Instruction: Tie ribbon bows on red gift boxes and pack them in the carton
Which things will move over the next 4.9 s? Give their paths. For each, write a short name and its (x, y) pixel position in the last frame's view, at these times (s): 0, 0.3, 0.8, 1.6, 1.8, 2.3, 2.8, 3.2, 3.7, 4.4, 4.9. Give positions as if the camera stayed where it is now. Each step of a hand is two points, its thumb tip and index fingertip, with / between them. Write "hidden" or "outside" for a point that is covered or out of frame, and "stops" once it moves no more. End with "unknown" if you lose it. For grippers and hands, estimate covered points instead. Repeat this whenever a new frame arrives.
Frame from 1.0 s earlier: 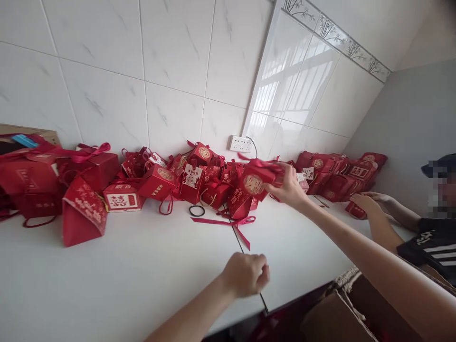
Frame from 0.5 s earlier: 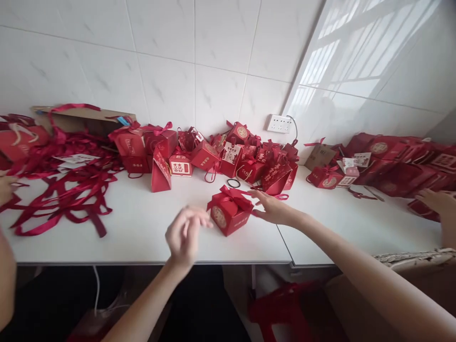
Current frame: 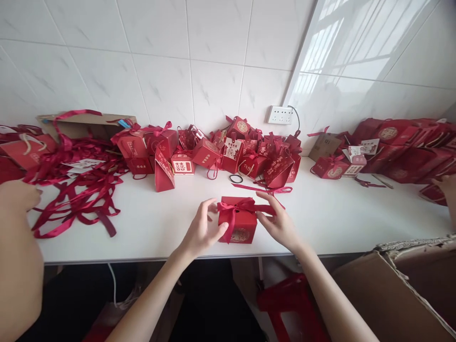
red gift box with ribbon bow: (237, 220) (241, 226) (239, 230) (246, 233) (245, 234) (245, 233) (249, 227) (252, 230) (248, 236) stops
left hand: (226, 222)/(219, 199) (234, 229)/(228, 199) (239, 241)/(226, 206) (240, 219)/(239, 218) (241, 219)/(239, 219) (242, 219)/(244, 220) (244, 220)/(244, 220) (245, 222)/(246, 223) (247, 224)/(241, 225) (248, 222)/(243, 225) (250, 225)/(246, 224)
right hand: (257, 211)/(252, 196) (261, 219)/(256, 221) (249, 246)/(263, 229) (267, 210)/(268, 217) (261, 208)/(267, 222) (260, 241)/(262, 260) (232, 248)/(225, 246) (218, 265)/(213, 264) (273, 222)/(278, 242) (270, 239)/(281, 258) (278, 209)/(285, 229)

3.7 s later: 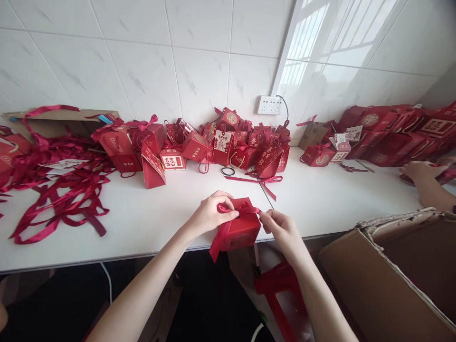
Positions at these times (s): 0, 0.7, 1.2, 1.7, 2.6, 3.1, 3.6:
red gift box with ribbon bow: (239, 224) (238, 224) (240, 225) (240, 227) (242, 224) (261, 223) outside
left hand: (239, 213)/(233, 215) (239, 212)/(235, 215) (241, 214)/(237, 213) (225, 206)/(217, 218) (222, 202)/(218, 216) (260, 258)/(276, 256) (304, 221)/(306, 225)
right hand: (263, 209)/(269, 228) (260, 225)/(271, 243) (267, 197)/(275, 216) (248, 202)/(259, 214) (260, 219)/(262, 205) (257, 238)/(295, 206) outside

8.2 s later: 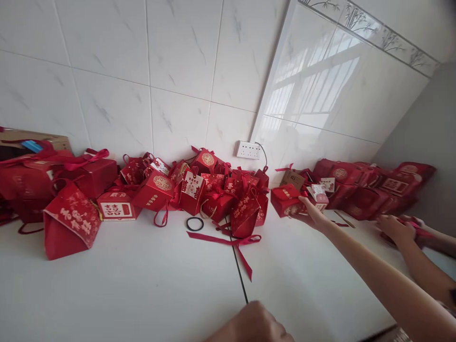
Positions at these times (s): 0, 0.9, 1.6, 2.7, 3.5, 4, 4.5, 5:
red gift box with bow and red cord: (287, 200) outside outside outside outside outside outside outside
left hand: outside outside/(129, 334) outside/(157, 341) outside (152, 332)/(152, 325) outside (148, 338)/(146, 324) (150, 334)/(150, 324)
right hand: (301, 194)/(295, 200) outside/(179, 311) outside outside (197, 330)/outside outside (208, 308)/(215, 341) outside

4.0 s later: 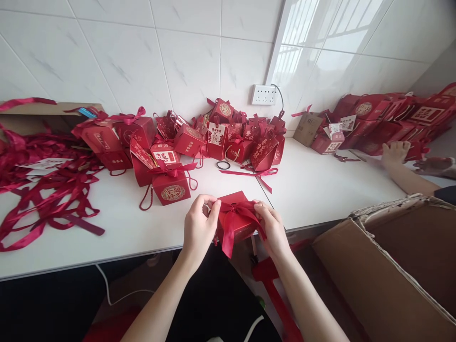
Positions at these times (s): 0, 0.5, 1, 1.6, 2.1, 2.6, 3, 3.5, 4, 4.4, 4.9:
red gift box with bow and red cord: (236, 218) (235, 218) (235, 218) (240, 217) (327, 230) outside (398, 237) hidden hidden hidden hidden
red gift box with bow and red cord: (171, 184) (171, 184) (171, 184) (171, 184) (171, 184) (171, 184) (171, 184) (171, 184) (178, 179) (203, 210) (216, 222)
left hand: (218, 201)/(216, 204) (218, 200)/(213, 198) (218, 199)/(216, 197) (250, 249)/(258, 247) (245, 206)/(245, 211) (359, 248)/(368, 237) (373, 281)/(390, 255) (316, 247)/(323, 220) (188, 182)/(152, 165) (183, 226)/(180, 180) (196, 241)/(198, 187)
right hand: (256, 204)/(256, 214) (248, 189)/(253, 206) (255, 204)/(258, 216) (248, 232)/(250, 193) (349, 223)/(329, 227) outside (394, 242)/(411, 237) unknown

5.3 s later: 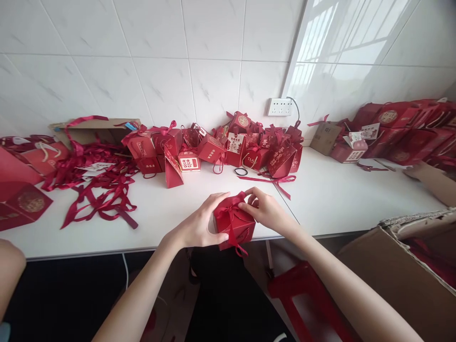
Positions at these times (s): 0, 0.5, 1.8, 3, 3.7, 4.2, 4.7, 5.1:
red gift box with bow and red cord: (234, 222) (235, 224) (235, 224) (247, 216) (284, 225) outside outside outside
left hand: (226, 233)/(231, 192) (232, 235)/(239, 201) (222, 200)/(214, 214) (211, 208)/(211, 222) (267, 224)/(278, 225) (323, 231)/(322, 237) (455, 317)/(438, 272) outside/(439, 274)
right hand: (239, 204)/(244, 202) (247, 226)/(260, 240) (251, 206)/(262, 220) (249, 237)/(260, 195) (293, 245)/(325, 209) outside unknown

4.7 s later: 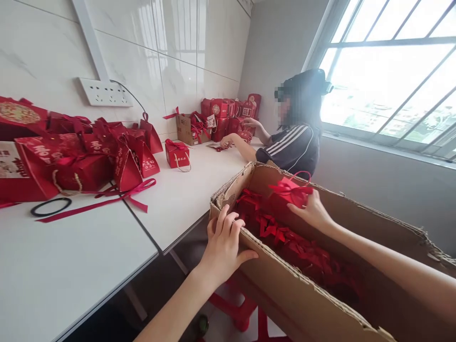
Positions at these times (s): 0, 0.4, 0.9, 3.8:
red gift box with bow and red cord: (278, 220) (270, 220) (261, 221) hidden
left hand: (256, 251)/(244, 226) (259, 256)/(243, 228) (258, 260)/(242, 231) (81, 254)/(69, 240)

